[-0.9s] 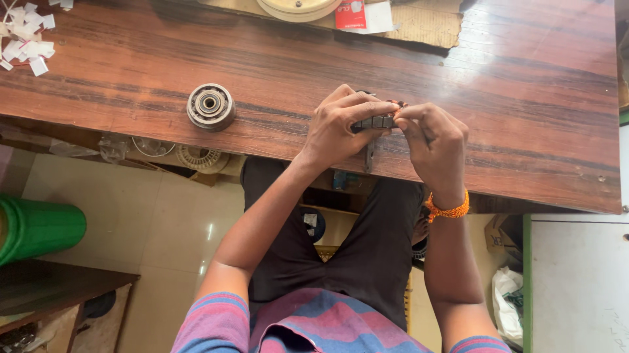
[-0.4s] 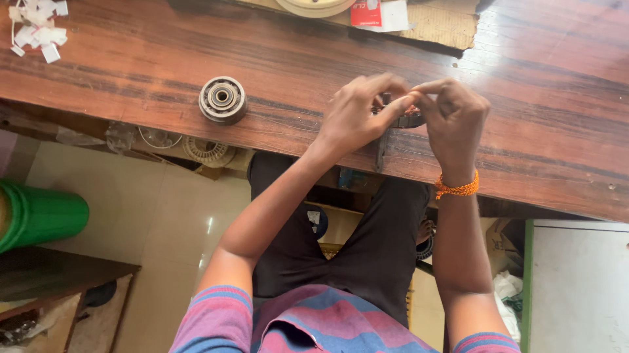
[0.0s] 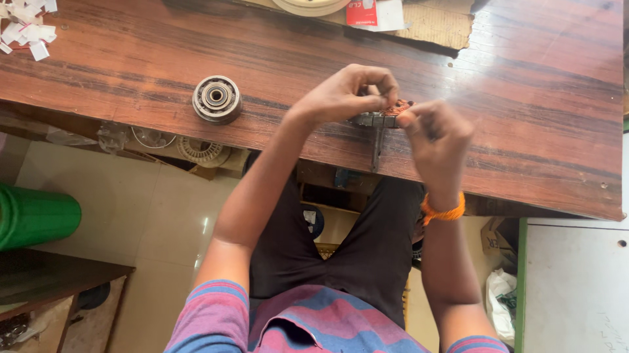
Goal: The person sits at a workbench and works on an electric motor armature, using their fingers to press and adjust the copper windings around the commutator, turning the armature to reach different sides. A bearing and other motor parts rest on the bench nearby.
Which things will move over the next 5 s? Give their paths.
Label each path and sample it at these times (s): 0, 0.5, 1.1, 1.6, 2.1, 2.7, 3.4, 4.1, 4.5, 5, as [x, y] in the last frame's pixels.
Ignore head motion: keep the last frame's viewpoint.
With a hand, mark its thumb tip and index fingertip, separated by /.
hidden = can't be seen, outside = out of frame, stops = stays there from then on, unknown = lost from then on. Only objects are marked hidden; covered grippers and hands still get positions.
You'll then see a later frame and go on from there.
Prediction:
left hand: [384, 104]/[394, 103] [384, 107]/[390, 103] [404, 132]/[398, 106] [406, 126]/[396, 106] [385, 106]/[391, 106] [379, 111]/[388, 107] [406, 127]/[401, 109] [413, 104]/[413, 95] [374, 101]/[377, 95] [397, 101]/[406, 101]
right hand: [404, 108]/[409, 113] [397, 134]/[400, 140] [419, 126]/[421, 124] [407, 99]/[414, 98] [402, 115]/[409, 119] [401, 129]/[405, 135] [411, 114]/[415, 109] [413, 91]/[424, 92] [386, 133]/[389, 139] [401, 129]/[410, 127]

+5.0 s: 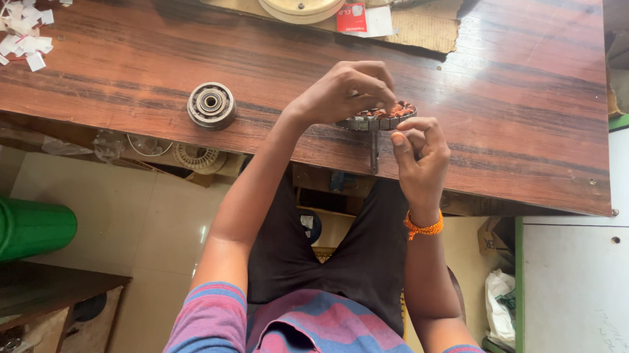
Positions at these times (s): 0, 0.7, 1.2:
left hand: [388, 104]/[397, 104] [378, 109]/[387, 108] [394, 140]/[391, 109]
right hand: [394, 131]/[402, 129] [397, 141]/[400, 143] [400, 137]/[400, 133]

